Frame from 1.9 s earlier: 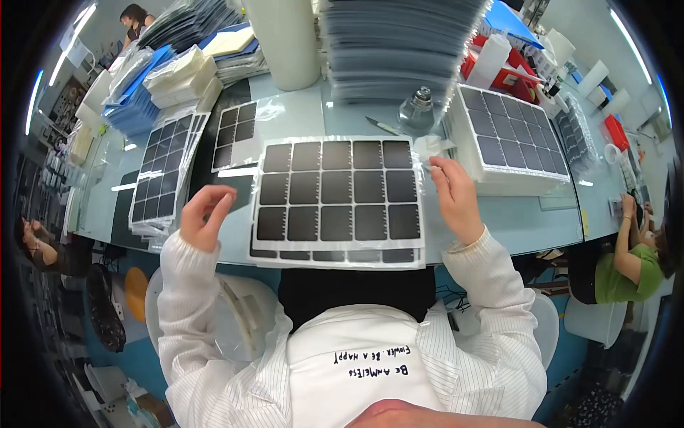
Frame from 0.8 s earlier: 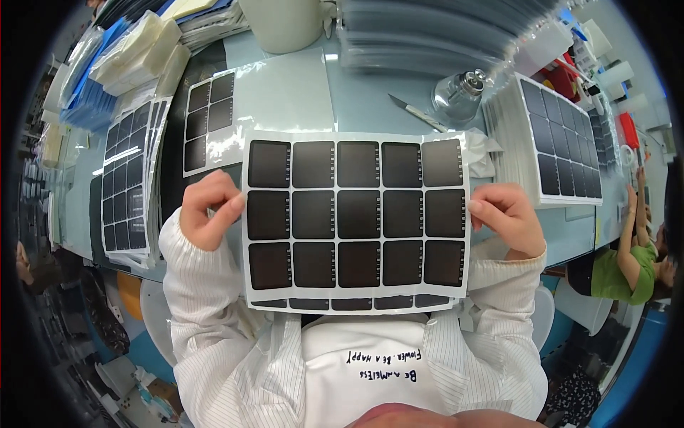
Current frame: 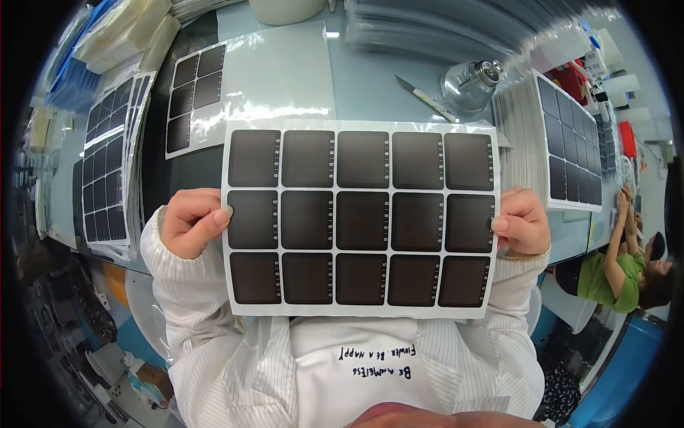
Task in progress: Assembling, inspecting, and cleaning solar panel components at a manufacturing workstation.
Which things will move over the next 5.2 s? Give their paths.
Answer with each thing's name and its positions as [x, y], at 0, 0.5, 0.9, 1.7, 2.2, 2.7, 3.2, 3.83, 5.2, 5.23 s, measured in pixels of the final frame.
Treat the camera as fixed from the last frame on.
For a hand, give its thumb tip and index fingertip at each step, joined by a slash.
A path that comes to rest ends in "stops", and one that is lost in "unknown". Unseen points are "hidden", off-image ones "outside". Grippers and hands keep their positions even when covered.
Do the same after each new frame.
white sheet of fifteen dark panels: [362, 220] [361, 226] [357, 232] [356, 216] [359, 207] [354, 209] [352, 212] [350, 209] [396, 206] [396, 208]
left hand: [224, 212]/[213, 232] [218, 221]/[210, 239] [210, 233]/[205, 245] [205, 205]/[198, 227] [209, 190]/[207, 214] [205, 191]/[203, 216] [199, 198]/[198, 220] [198, 190]/[195, 214] [191, 223]/[187, 230] [189, 224]/[185, 231]
right hand: [496, 221]/[498, 239] [498, 228]/[498, 242] [488, 243]/[491, 255] [496, 210]/[488, 229] [498, 195]/[489, 213] [493, 200]/[486, 219] [487, 209]/[481, 224] [487, 198]/[481, 214] [548, 225]/[540, 225] [548, 226]/[540, 226]

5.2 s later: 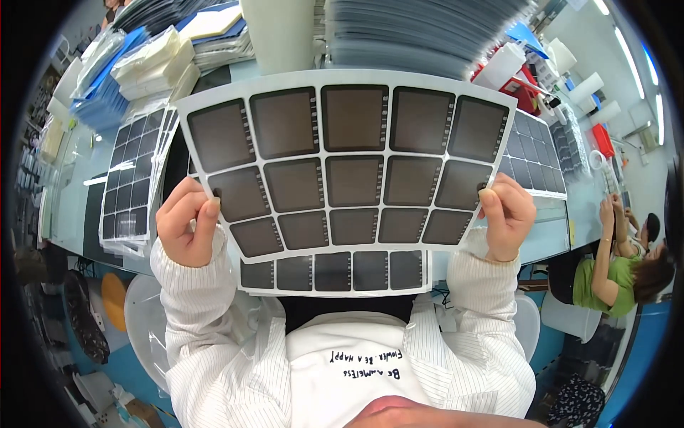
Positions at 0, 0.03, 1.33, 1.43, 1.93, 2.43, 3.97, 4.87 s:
white sheet of fifteen dark panels: [354, 180] [353, 181] [431, 123] [442, 126] [514, 137] [522, 144] [526, 142] [517, 144]
left hand: [219, 199]/[212, 208] [218, 199]/[211, 208] [234, 130]/[226, 139] [257, 125]/[244, 136] [465, 109]/[442, 121] [490, 122]/[477, 132] [280, 174]/[280, 148] [279, 179]/[276, 157]
right hand: [483, 191]/[481, 198] [484, 192]/[481, 198] [554, 162]/[544, 160] [558, 165]/[549, 163] [578, 147]/[570, 152] [567, 146]/[563, 151] [465, 115]/[478, 86] [424, 186]/[417, 167]

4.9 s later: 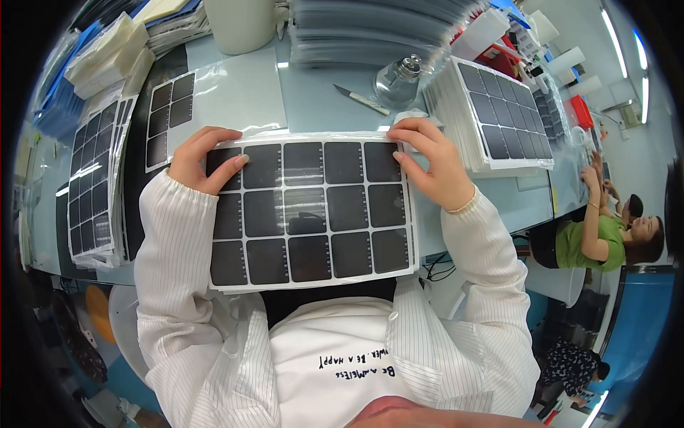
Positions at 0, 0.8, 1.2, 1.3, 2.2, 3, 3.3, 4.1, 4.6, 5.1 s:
white sheet of fifteen dark panels: [306, 211] [306, 211] [306, 211] [306, 211] [306, 211] [323, 224] [316, 218] [319, 200] [322, 201] [323, 203]
clear plastic protective film: [306, 209] [306, 209] [306, 209] [306, 209] [327, 223] [339, 205] [326, 211] [182, 303] [171, 331] [171, 331]
left hand: [241, 161]/[236, 137] [240, 162]/[233, 117] [352, 175]/[361, 141] [364, 170]/[377, 140] [366, 168]/[375, 135] [363, 161]/[379, 155] [354, 174]/[369, 166] [105, 322]/[115, 320] [123, 358]/[132, 365] [110, 306]/[113, 307]
right hand: [403, 156]/[394, 136] [411, 147]/[406, 134] [410, 150]/[400, 132] [409, 151]/[400, 133] [407, 157]/[397, 133] [403, 134]/[400, 143] [397, 129]/[395, 139] [405, 128]/[406, 142] [405, 130]/[407, 143] [414, 130]/[408, 139]

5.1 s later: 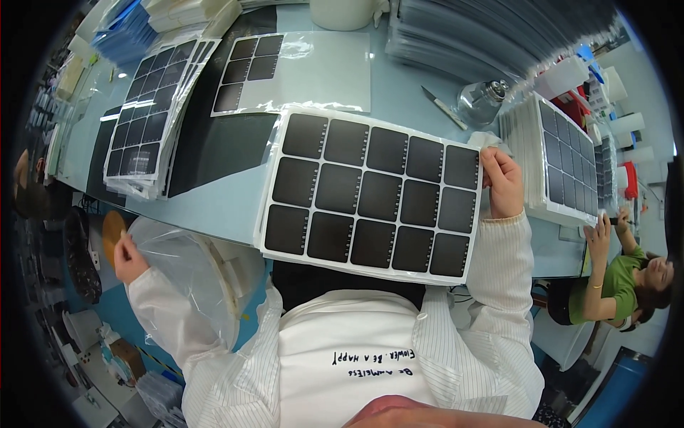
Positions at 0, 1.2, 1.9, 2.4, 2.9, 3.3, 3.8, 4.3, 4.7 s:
white sheet of fifteen dark panels: [379, 197] [363, 208] [367, 210] [363, 210] [368, 208] [374, 208] [371, 208] [367, 206] [366, 203]
left hand: [130, 236]/[133, 237] [240, 187]/[230, 202] [250, 189]/[238, 203] [259, 184]/[247, 197] [261, 183]/[250, 196] [266, 181]/[254, 195] [264, 183]/[251, 197] [259, 188]/[247, 202] [257, 186]/[248, 201]
right hand: [485, 152]/[478, 158] [480, 224]/[483, 234] [477, 228]/[478, 236] outside/[482, 424] unknown

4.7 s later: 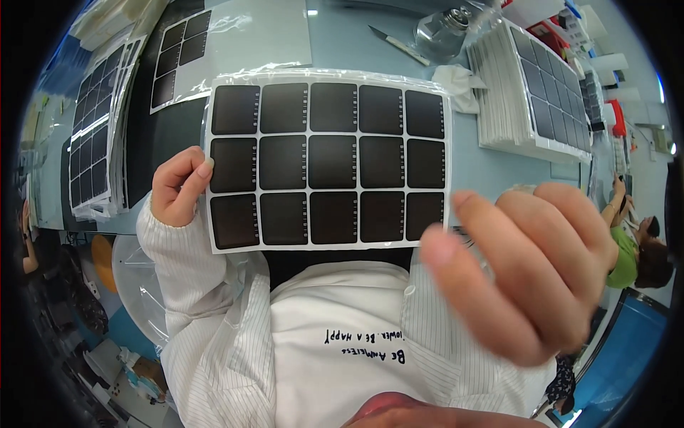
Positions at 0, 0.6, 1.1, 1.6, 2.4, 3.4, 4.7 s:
white sheet of fifteen dark panels: [332, 162] [345, 161] [338, 165] [338, 169] [353, 163] [336, 185] [346, 156]
left hand: [206, 166]/[200, 185] [213, 159]/[209, 177] [208, 162]/[203, 179] [209, 169]/[202, 184] [219, 165]/[209, 179] [183, 193]/[181, 213] [181, 153]/[183, 173]
right hand: [437, 277]/[443, 245] [531, 353]/[544, 344] [582, 369]/[595, 370] [513, 206]/[525, 183] [471, 185]/[474, 193] [474, 201]/[481, 208] [492, 158]/[490, 174]

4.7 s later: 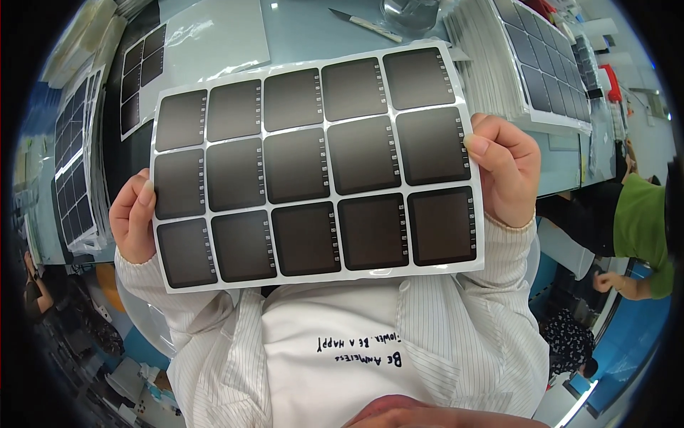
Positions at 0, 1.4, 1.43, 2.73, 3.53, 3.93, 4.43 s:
white sheet of fifteen dark panels: [296, 166] [302, 164] [301, 165] [289, 123] [260, 82] [287, 76] [225, 186]
left hand: [146, 188]/[153, 206] [163, 184]/[164, 206] [163, 184]/[165, 207] [128, 197]/[131, 207] [98, 192]/[104, 202] [94, 191]/[101, 202] [107, 255]/[111, 256]
right hand: [473, 140]/[473, 158] [466, 132]/[468, 150] [470, 132]/[472, 151] [506, 139]/[505, 146] [523, 102]/[521, 113] [541, 114]/[539, 124] [442, 166]/[453, 172]

